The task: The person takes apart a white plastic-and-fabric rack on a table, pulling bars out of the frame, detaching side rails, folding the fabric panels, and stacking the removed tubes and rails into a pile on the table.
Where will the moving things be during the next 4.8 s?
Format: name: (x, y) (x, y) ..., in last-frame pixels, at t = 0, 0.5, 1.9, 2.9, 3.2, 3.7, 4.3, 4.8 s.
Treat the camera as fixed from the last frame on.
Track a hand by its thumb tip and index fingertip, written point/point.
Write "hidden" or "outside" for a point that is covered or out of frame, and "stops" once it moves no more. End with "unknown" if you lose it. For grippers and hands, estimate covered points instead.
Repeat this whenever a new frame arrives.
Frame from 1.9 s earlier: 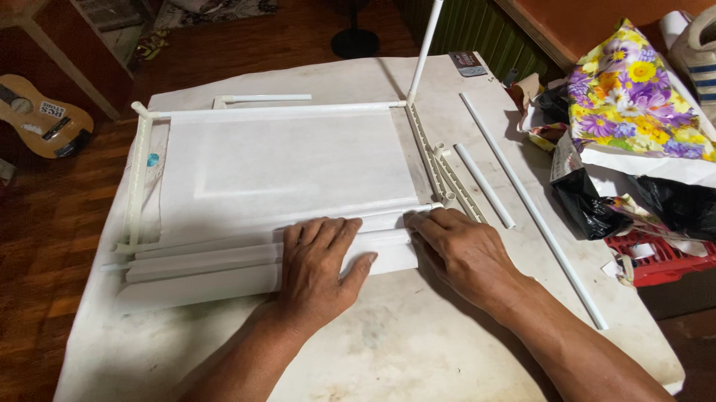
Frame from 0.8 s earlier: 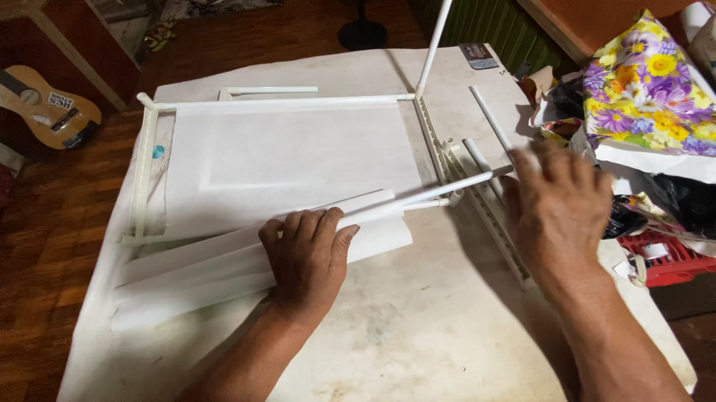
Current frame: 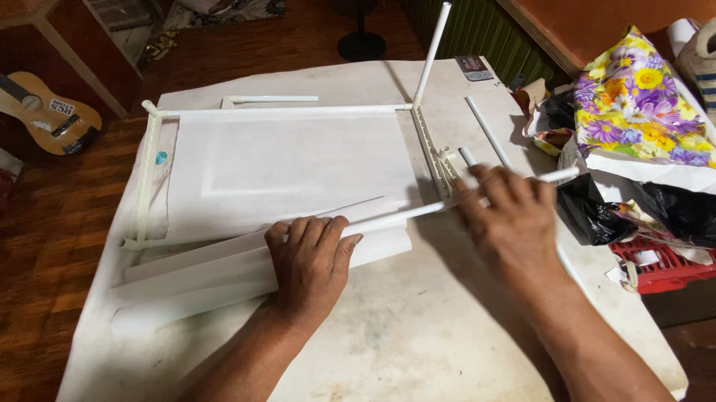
long white tube: (425, 210) (419, 212) (562, 170) (508, 194) (511, 207) stops
folded white fabric panels: (261, 266) (256, 265) (254, 262) (254, 262) (258, 259) (274, 251) (334, 232) (347, 248)
left hand: (359, 237)/(346, 225) (357, 238)/(345, 223) (344, 235)/(336, 221) (368, 258)/(343, 226) (360, 257)/(353, 221) (369, 260)/(365, 231) (357, 243)/(357, 227) (383, 260)/(367, 234)
right hand: (461, 207)/(461, 178) (460, 209)/(461, 185) (564, 167)/(586, 156) (507, 191)/(526, 189) (464, 202)/(478, 180) (402, 254)/(397, 227) (410, 246)/(408, 210) (389, 272)/(388, 225)

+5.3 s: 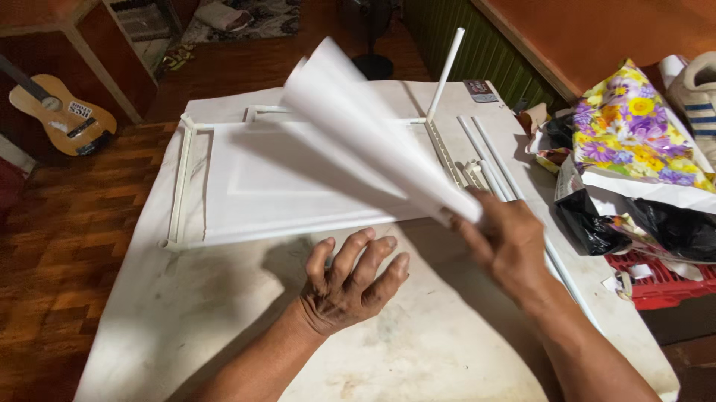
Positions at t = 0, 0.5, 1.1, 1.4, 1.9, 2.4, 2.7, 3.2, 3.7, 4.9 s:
folded white fabric panels: (380, 140) (562, 137) (547, 193) (544, 189) (544, 190) (550, 194) (548, 189) (538, 193) stops
white fabric shelf with tube frame: (313, 179) (314, 179) (318, 177) (317, 177) (316, 177) (317, 177) (316, 177) (317, 176) (317, 176) (273, 184)
cream plastic side rail: (444, 156) (444, 156) (444, 156) (444, 156) (444, 156) (444, 156) (444, 156) (444, 156) (444, 156) (415, 194)
short white tube: (445, 74) (445, 74) (445, 74) (445, 74) (445, 74) (445, 74) (445, 74) (445, 74) (445, 74) (429, 96)
left hand: (397, 260)/(401, 251) (354, 240)/(343, 210) (354, 239)/(343, 219) (355, 238)/(344, 218) (356, 238)/(343, 217) (355, 238)/(344, 217) (355, 239)/(344, 218) (356, 239)/(345, 218) (355, 237)/(347, 222) (352, 243)/(366, 230)
right hand: (458, 217)/(461, 191) (578, 168)/(619, 157) (537, 198)/(558, 186) (543, 196)/(565, 176) (531, 211)/(540, 208) (512, 212)/(522, 204) (514, 213)/(533, 198) (487, 213)/(514, 215) (485, 204)/(513, 206) (429, 217)/(434, 211)

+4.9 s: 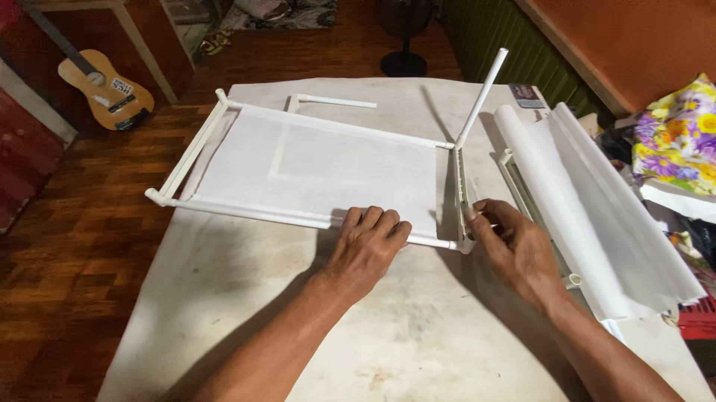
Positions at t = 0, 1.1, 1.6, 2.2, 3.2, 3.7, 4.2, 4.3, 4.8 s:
white fabric shelf with tube frame: (322, 173) (330, 194) (331, 202) (323, 205) (323, 208) (336, 210) (328, 210) stops
cream plastic side rail: (461, 195) (477, 213) (479, 209) (476, 207) (475, 215) (488, 227) stops
short white tube: (481, 97) (495, 113) (491, 100) (488, 99) (484, 111) (502, 120) (500, 111) (509, 109) (522, 111)
left hand: (388, 240)/(404, 228) (425, 256)/(427, 249) (435, 276)/(430, 257) (434, 276)/(435, 257) (435, 282)/(433, 263) (440, 293)/(437, 276) (442, 304)/(438, 282) (444, 311)/(437, 282) (421, 248)/(415, 232)
right hand: (471, 221)/(474, 215) (474, 229)/(457, 239) (479, 233)/(458, 228) (480, 234)/(462, 224) (478, 237)/(464, 231) (477, 233)/(467, 242) (465, 195)/(464, 207) (464, 188)/(464, 200) (478, 190)/(473, 187)

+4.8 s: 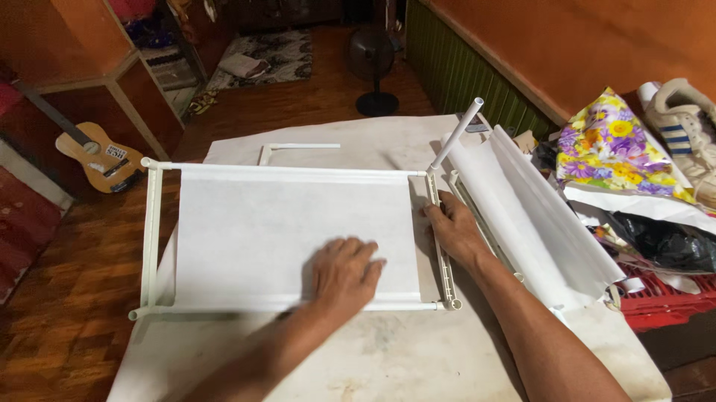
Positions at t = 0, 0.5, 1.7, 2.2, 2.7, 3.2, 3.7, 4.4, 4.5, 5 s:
white fabric shelf with tube frame: (296, 237) (292, 247) (283, 286) (258, 273) (276, 279) (302, 278) (294, 273) (289, 254) stops
cream plastic side rail: (441, 237) (435, 245) (437, 280) (436, 278) (442, 283) (450, 273) (444, 246) (434, 206) (431, 203) (452, 190)
short white tube: (456, 133) (443, 135) (433, 167) (457, 163) (447, 170) (444, 166) (437, 144) (426, 108) (418, 102) (419, 98)
left hand: (381, 262)/(375, 249) (373, 193)/(362, 177) (377, 193)/(359, 219) (370, 198)/(350, 218) (386, 202)/(365, 219) (407, 243)/(395, 228) (424, 322)/(415, 311) (422, 282)/(406, 278) (423, 280)/(404, 280) (422, 287)/(404, 283)
right hand: (427, 205)/(426, 203) (419, 208)/(423, 204) (409, 202)/(413, 220) (421, 198)/(423, 215) (414, 218)/(427, 206) (433, 226)/(450, 193) (433, 225)/(448, 202) (430, 208)/(425, 207) (427, 206)/(420, 208) (447, 196)/(445, 194)

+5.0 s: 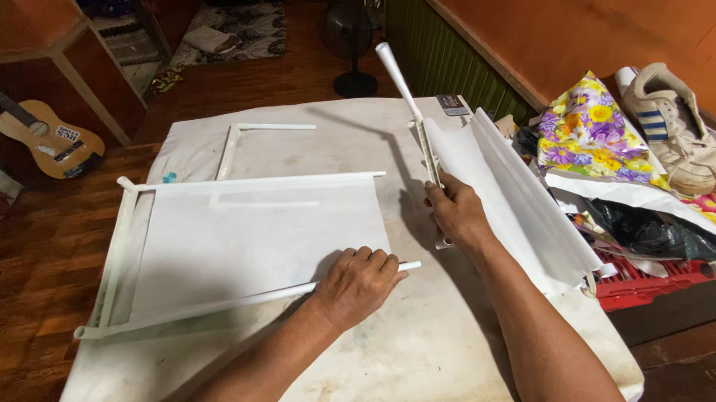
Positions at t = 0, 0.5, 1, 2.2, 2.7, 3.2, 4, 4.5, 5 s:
cream plastic side rail: (432, 179) (413, 160) (385, 160) (391, 162) (419, 148) (471, 167) (487, 163) (493, 163) (489, 178)
short white tube: (399, 80) (333, 128) (309, 164) (363, 231) (371, 219) (375, 225) (383, 224) (470, 231) (458, 229)
left hand: (401, 279)/(382, 275) (409, 273)/(379, 274) (321, 214)/(295, 186) (365, 238)/(360, 227) (362, 240)/(356, 226) (362, 245)/(357, 235) (374, 245)/(368, 237) (460, 240)/(441, 251) (442, 286)/(440, 273)
right hand: (427, 185)/(425, 183) (418, 189)/(427, 181) (415, 185)/(419, 166) (390, 201)/(412, 185) (418, 190)/(434, 185) (482, 203)/(500, 192) (494, 196)/(512, 193) (490, 198)/(507, 194) (483, 201)/(504, 190)

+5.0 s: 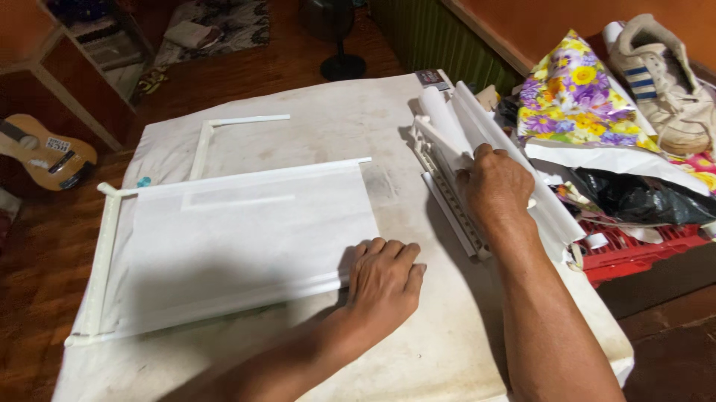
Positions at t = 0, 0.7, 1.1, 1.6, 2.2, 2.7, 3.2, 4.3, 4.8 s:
white fabric shelf with tube frame: (246, 237) (255, 236) (257, 232) (252, 227) (223, 219) (230, 217) (258, 210) (265, 201) (271, 205)
cream plastic side rail: (453, 153) (384, 185) (393, 194) stops
left hand: (417, 268)/(416, 255) (333, 289)/(331, 277) (314, 277)/(318, 270) (323, 282)/(317, 269) (297, 251)/(289, 241) (305, 247)/(297, 235) (300, 247)/(288, 234) (284, 242)/(277, 235) (287, 246)/(277, 237)
right hand: (459, 176)/(481, 163) (392, 200)/(396, 185) (338, 293)/(330, 264) (345, 270)/(331, 250) (364, 223)/(358, 209) (385, 203)/(374, 194) (432, 181)/(414, 167) (428, 144)/(416, 157) (439, 136)/(432, 155)

